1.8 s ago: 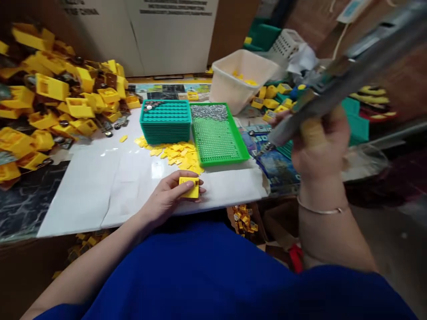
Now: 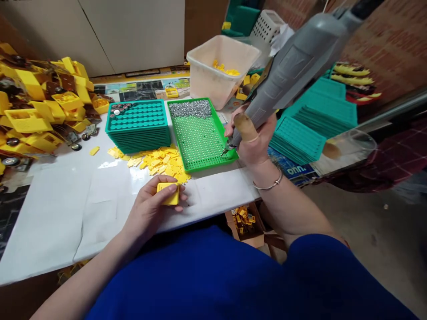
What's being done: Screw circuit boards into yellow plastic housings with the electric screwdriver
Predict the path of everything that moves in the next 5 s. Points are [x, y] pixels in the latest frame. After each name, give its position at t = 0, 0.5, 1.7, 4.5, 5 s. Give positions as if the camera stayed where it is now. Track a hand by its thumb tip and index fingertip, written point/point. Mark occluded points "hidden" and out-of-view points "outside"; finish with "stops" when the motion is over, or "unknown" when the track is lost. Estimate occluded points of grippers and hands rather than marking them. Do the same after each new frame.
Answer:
grey electric screwdriver: [292, 73] hidden [225, 103] hidden [237, 132]
left hand: [181, 185]/[177, 184] [172, 186]/[174, 179] [172, 187]/[174, 182] [32, 159]/[28, 147] [43, 150]/[35, 139]

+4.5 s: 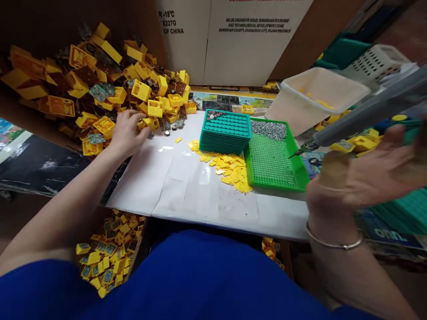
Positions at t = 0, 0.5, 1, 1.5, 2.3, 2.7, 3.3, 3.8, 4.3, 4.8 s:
yellow plastic housing: hidden hidden [166, 163] [180, 185] [180, 185] [180, 185] [209, 207] [241, 200] [239, 196] [245, 211]
yellow plastic housing: hidden hidden [139, 156] [143, 162] [149, 171] stops
brown and green circuit board: hidden hidden hidden [187, 176] [187, 176] [187, 176] [201, 182] [215, 180] [231, 178] hidden
left hand: [154, 130]/[152, 121] [152, 125]/[149, 116] [169, 168]/[165, 166] [153, 189]/[156, 180] [162, 167]/[164, 167] [169, 187]/[186, 173] [199, 213]/[197, 196] [236, 214]/[224, 190] [240, 204]/[226, 185] [234, 213]/[235, 197]

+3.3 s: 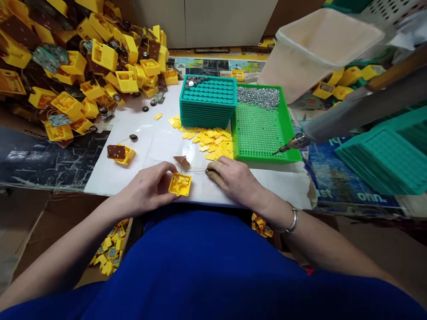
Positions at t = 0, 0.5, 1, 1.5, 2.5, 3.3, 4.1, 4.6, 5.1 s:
grey electric screwdriver: [367, 111] [367, 111] [367, 111] [367, 111] [367, 111] [367, 111] [367, 111] [367, 111] outside
yellow plastic housing: [180, 185] [209, 174] [208, 170] [209, 185] [200, 166] [201, 170] [206, 167] [207, 166] [249, 164]
brown and green circuit board: [182, 162] [195, 158] [211, 153] hidden hidden [202, 171] [204, 168] [203, 168] [228, 170]
left hand: [178, 192]/[177, 176] [213, 190]/[203, 167] [218, 180]/[205, 162] [209, 190]/[213, 173] [207, 175]/[208, 160] [201, 168]/[208, 159] [208, 173]/[213, 156] [205, 167]/[208, 158] [231, 167]/[233, 162]
right hand: [207, 172]/[207, 172] [213, 180]/[209, 179] [212, 178]/[208, 183] [218, 179]/[205, 167] [210, 185]/[198, 176] [209, 170]/[202, 168] [209, 168]/[208, 168] [349, 116]/[326, 131] [342, 101]/[344, 87]

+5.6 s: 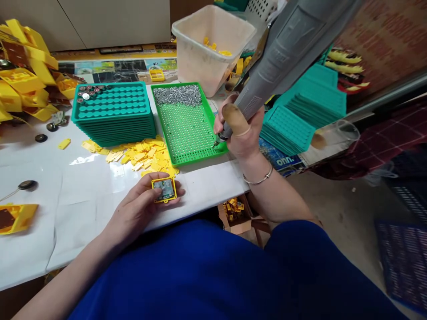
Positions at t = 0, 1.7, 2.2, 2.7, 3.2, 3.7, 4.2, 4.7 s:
yellow plastic housing: [164, 189] [159, 196] [171, 192] [101, 202] [109, 200] [110, 210] [92, 216] [96, 208]
brown and green circuit board: [165, 189] [159, 196] [171, 192] hidden hidden hidden hidden hidden
left hand: [163, 187]/[167, 178] [162, 191]/[165, 183] [171, 189]/[170, 179] [98, 195]/[113, 189] [95, 192]/[115, 185] [97, 200]/[112, 194] [93, 228]/[95, 196] [112, 216]/[98, 188]
right hand: [222, 105]/[226, 113] [91, 193]/[142, 173] [113, 175]/[122, 145] [88, 115]/[70, 110] [107, 97]/[104, 100] [109, 98]/[105, 100] [85, 97]/[79, 101] [95, 201]/[95, 198]

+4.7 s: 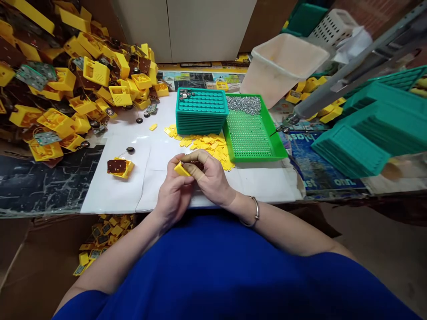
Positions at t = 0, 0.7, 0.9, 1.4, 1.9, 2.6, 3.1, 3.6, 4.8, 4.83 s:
grey electric screwdriver: [357, 73] [357, 73] [357, 73] [357, 73] [357, 73] [357, 73] [357, 73] [357, 73] [416, 46] [413, 48]
yellow plastic housing: [182, 170] [184, 165] [185, 171] [183, 165] [186, 167] [178, 174] [191, 175] [203, 173] [226, 175] [226, 176]
small yellow battery cover: hidden hidden hidden hidden hidden hidden [206, 170] [217, 164] hidden hidden
left hand: [194, 178]/[184, 156] [188, 168]/[183, 154] [184, 165]/[185, 159] [188, 173]/[180, 155] [196, 179]/[188, 159] [181, 169]/[182, 164] [195, 170]/[196, 164] [209, 169]/[209, 164] [237, 172]/[232, 169] [238, 171]/[233, 170]
right hand: [184, 164]/[183, 162] [191, 117]/[188, 117] [193, 93]/[190, 92] [184, 156]/[185, 161] [181, 170]/[193, 160] [186, 139]/[184, 141] [209, 171]/[206, 169] [224, 166]/[216, 165] [314, 94]/[322, 90] [311, 98]/[318, 95]

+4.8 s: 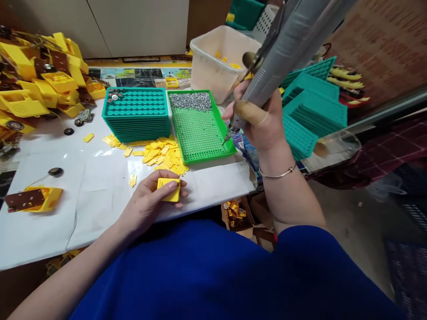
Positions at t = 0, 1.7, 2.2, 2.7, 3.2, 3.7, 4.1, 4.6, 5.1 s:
grey electric screwdriver: [284, 49] [214, 108] [205, 113] [176, 108] stops
yellow plastic housing: [43, 199] [43, 199] [43, 199] [43, 199] [19, 209] [113, 217] [125, 216] [145, 208] [151, 207]
brown and green circuit board: [25, 200] [25, 200] [25, 200] [25, 200] [71, 198] [114, 196] [123, 193] [134, 188] [135, 185]
small round black wired speaker: [55, 172] [55, 172] [55, 172] [55, 172] [70, 179] [121, 188] [161, 194] [154, 198] hidden
left hand: [179, 183]/[178, 181] [173, 183]/[177, 176] [175, 184]/[174, 181] outside/[10, 257] outside/[32, 197] [108, 230]/[113, 205] [122, 223]/[125, 200] [140, 213]/[145, 192] [154, 210]/[156, 192]
right hand: [230, 101]/[240, 96] [144, 162]/[165, 153] [159, 140]/[178, 140] [126, 165]/[112, 162] [67, 182]/[72, 184] [153, 195]/[157, 190] [160, 197]/[162, 195] [154, 199]/[153, 196] [159, 206]/[164, 205]

